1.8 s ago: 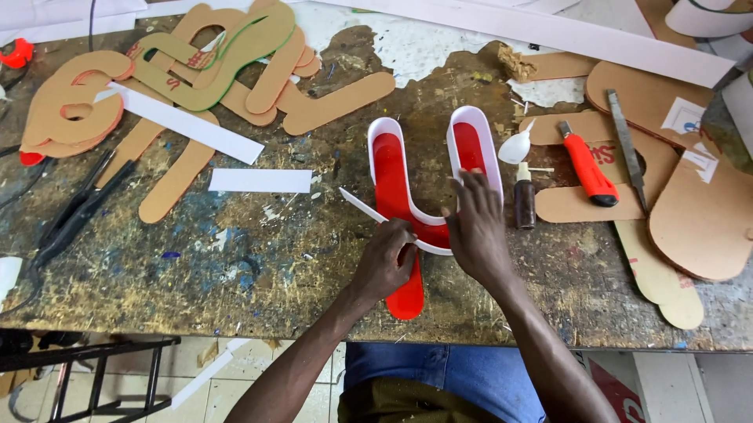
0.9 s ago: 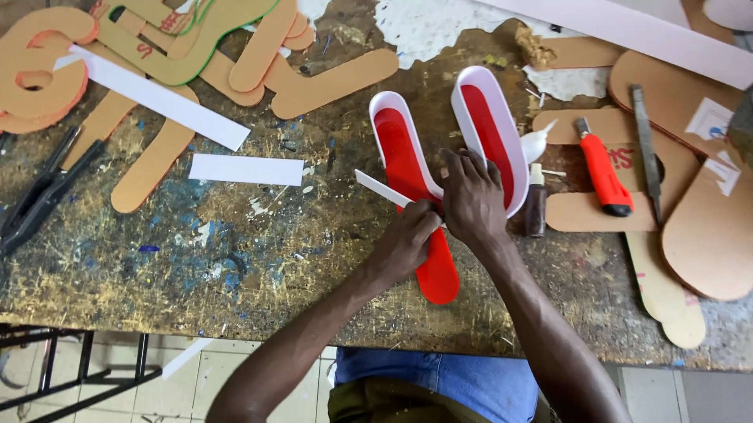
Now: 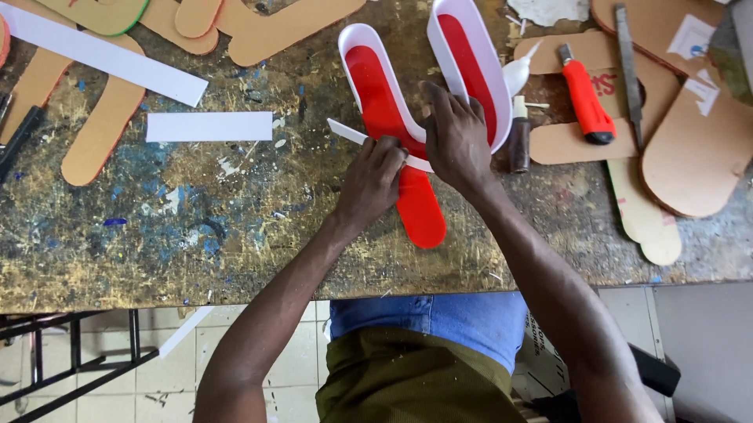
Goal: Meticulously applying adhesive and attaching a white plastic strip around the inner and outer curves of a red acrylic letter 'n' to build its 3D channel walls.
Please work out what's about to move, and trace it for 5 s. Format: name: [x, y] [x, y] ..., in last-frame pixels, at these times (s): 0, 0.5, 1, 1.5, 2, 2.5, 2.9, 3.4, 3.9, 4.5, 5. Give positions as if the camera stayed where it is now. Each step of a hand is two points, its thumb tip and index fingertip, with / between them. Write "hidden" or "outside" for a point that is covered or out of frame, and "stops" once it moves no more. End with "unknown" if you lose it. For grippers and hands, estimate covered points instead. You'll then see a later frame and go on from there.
red acrylic letter with white walls: [418, 147] [437, 150] [432, 149] [435, 146] [437, 146] [436, 148] [436, 147] [439, 150] [443, 152] [440, 147] [440, 143]
left hand: [403, 163]/[405, 163] [395, 172]/[407, 172] [404, 167]/[415, 167] [407, 167]/[419, 166] [413, 165]/[419, 164] [418, 171]/[417, 170] [421, 171]/[416, 169] [421, 169]/[423, 168] [407, 171]/[423, 172] [404, 157]/[419, 157] [410, 157]/[421, 158]
right hand: [430, 117]/[422, 87] [489, 141]/[478, 135] [465, 143]/[454, 129] [466, 151]/[445, 132] [467, 151]/[445, 132] [467, 149]/[445, 130] [467, 148]/[445, 131] [467, 146]/[448, 129] [476, 139]/[466, 128] [474, 144]/[462, 130] [469, 134]/[462, 128]

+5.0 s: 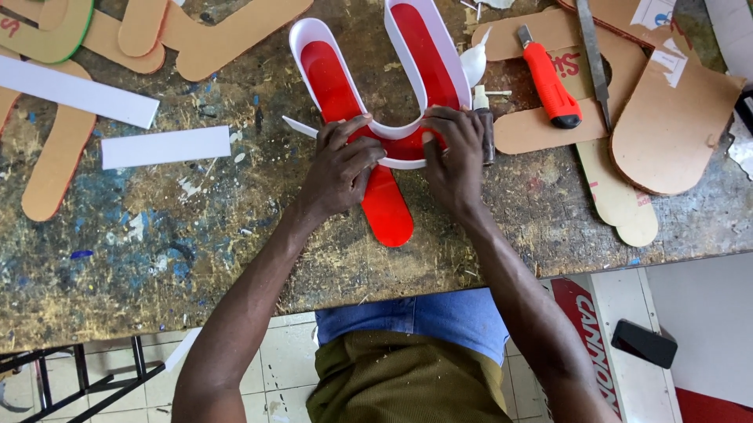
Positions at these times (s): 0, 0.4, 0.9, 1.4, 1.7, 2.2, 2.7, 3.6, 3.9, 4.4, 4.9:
white glue bottle: [473, 62] [470, 54] [456, 80] [428, 115] [419, 117] [418, 119] [418, 121] [421, 127] [432, 113] [445, 102] [446, 90]
left hand: [372, 159]/[383, 159] [378, 156]/[378, 156] [380, 157]/[375, 161] [385, 168]/[379, 162] [383, 170]/[379, 162] [383, 166]/[379, 162] [383, 165]/[380, 160] [382, 165]/[380, 159] [384, 164]/[381, 159] [382, 155]/[377, 154] [386, 162]/[378, 167]
right hand: [430, 130]/[421, 125] [465, 66]/[464, 46] [447, 92]/[464, 66] [408, 124]/[415, 107] [414, 119]/[407, 107] [410, 121]/[405, 111] [406, 128]/[407, 112] [411, 135]/[411, 118] [415, 127]/[424, 104] [442, 108]/[449, 93] [443, 91]/[449, 86]

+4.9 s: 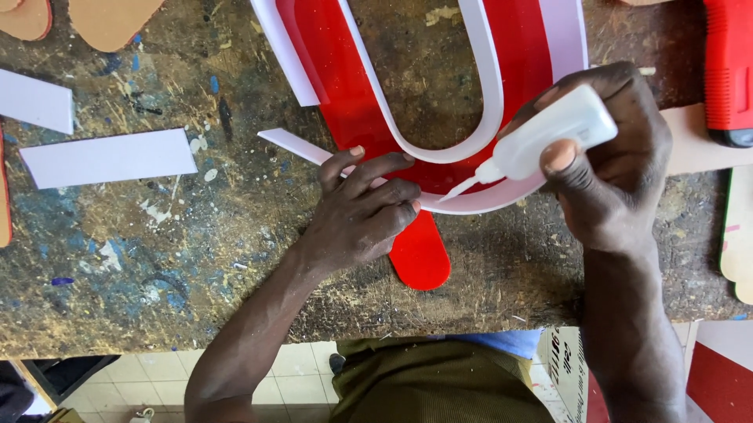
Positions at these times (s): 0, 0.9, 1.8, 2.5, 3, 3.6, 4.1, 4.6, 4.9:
red acrylic letter with white walls: [435, 172] [442, 185] [443, 180] [438, 176] [437, 179] [439, 180] [439, 179] [425, 177] [412, 171]
white glue bottle: [551, 134] [689, 17] [609, 10] stops
dark spray bottle with long nozzle: [596, 121] [596, 121] [632, 215] [509, 224] [508, 208] [521, 204] [695, 100] [612, 106] [612, 106]
left hand: [421, 196]/[410, 215] [402, 198]/[398, 218] [401, 193]/[402, 204] [402, 192]/[403, 202] [403, 194]/[405, 206] [403, 194]/[407, 206] [403, 195]/[403, 207] [404, 198]/[406, 205] [403, 185]/[397, 189]
right hand: [548, 151]/[553, 104] [667, 76]/[734, 4] [713, 256]/[700, 180] [483, 246]/[530, 214] [486, 223]/[510, 204] [504, 225]/[530, 200] [627, 150]/outside [477, 153]/[428, 109] [404, 160]/[397, 144]

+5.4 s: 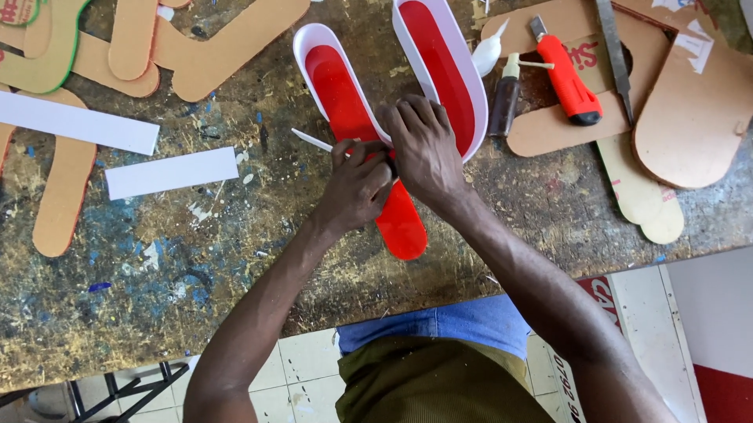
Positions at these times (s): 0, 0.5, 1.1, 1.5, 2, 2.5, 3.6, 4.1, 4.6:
red acrylic letter with white walls: [388, 148] [391, 147] [403, 157] [405, 151] [415, 157] [414, 156] [415, 150] [420, 148] [413, 148]
dark spray bottle with long nozzle: [505, 100] [505, 100] [505, 100] [505, 100] [505, 100] [510, 104] [519, 106] stops
left hand: [394, 174]/[389, 178] [394, 174]/[388, 180] [396, 177]/[393, 176] [398, 178]/[393, 177] [394, 178]/[393, 179] [401, 180]/[394, 176] [436, 173]/[437, 160] [455, 167]/[450, 136] [424, 179]/[446, 150]
right hand: [392, 125]/[388, 124] [407, 122]/[398, 127] [412, 184]/[404, 167] [409, 180]/[396, 166] [450, 174]/[449, 140] [495, 156]/[512, 125] [471, 168]/[465, 147] stops

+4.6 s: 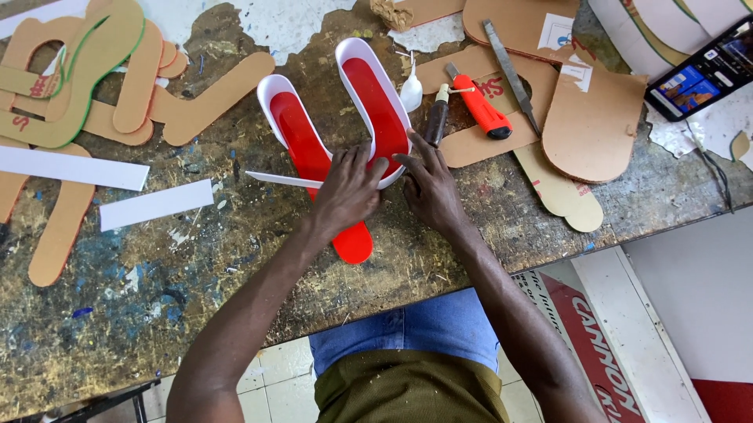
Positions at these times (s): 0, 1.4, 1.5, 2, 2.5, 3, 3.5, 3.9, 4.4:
red acrylic letter with white walls: [356, 165] [352, 173] [353, 174] [357, 177] [367, 175] [359, 176] [355, 178] [342, 182] [342, 182]
long white plastic strip: hidden outside outside outside outside outside outside [328, 47] [248, 63]
left hand: [370, 192]/[383, 164] [318, 186]/[334, 172] [314, 185]/[334, 175] [403, 90]/[385, 61] [400, 91]/[382, 59] [396, 94]/[383, 68] [389, 97]/[379, 70] [365, 65]/[357, 43] [254, 70]/[228, 19]
right hand: [411, 179]/[396, 157] [416, 166]/[410, 160] [416, 168]/[408, 162] [421, 170]/[412, 162] [517, 40]/[545, 4] outside [528, 30]/[538, 20] [612, 97]/[623, 89] [488, 157]/[479, 128]

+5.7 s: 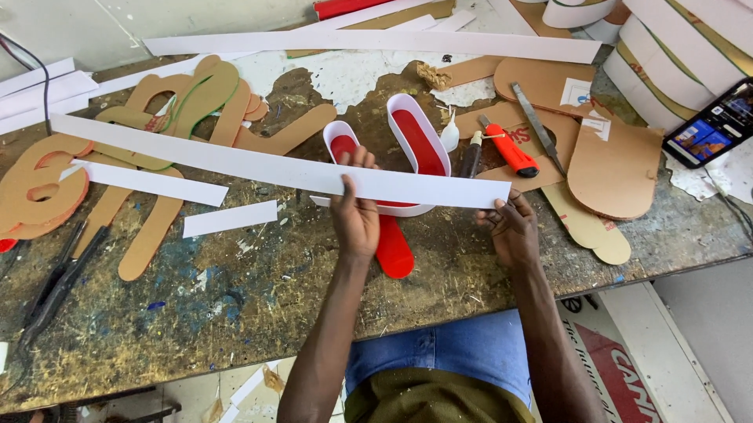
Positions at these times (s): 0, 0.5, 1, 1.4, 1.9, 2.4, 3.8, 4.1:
long white plastic strip: [282, 172] [310, 171] [343, 178] [370, 183] [368, 179] [375, 186] [463, 30] [463, 30]
left hand: [343, 179]/[343, 155] [427, 191]/[430, 173] [326, 174]/[326, 155] [444, 192]/[438, 182] [376, 199]/[376, 185] [383, 195]/[393, 188] [397, 222]/[412, 177] [370, 181]/[361, 153]
right hand: [499, 199]/[497, 188] [491, 201]/[478, 180] [510, 202]/[497, 185] [471, 199]/[456, 182] [495, 203]/[481, 187] [496, 207]/[481, 194] [487, 154]/[457, 142] [449, 195]/[401, 175]

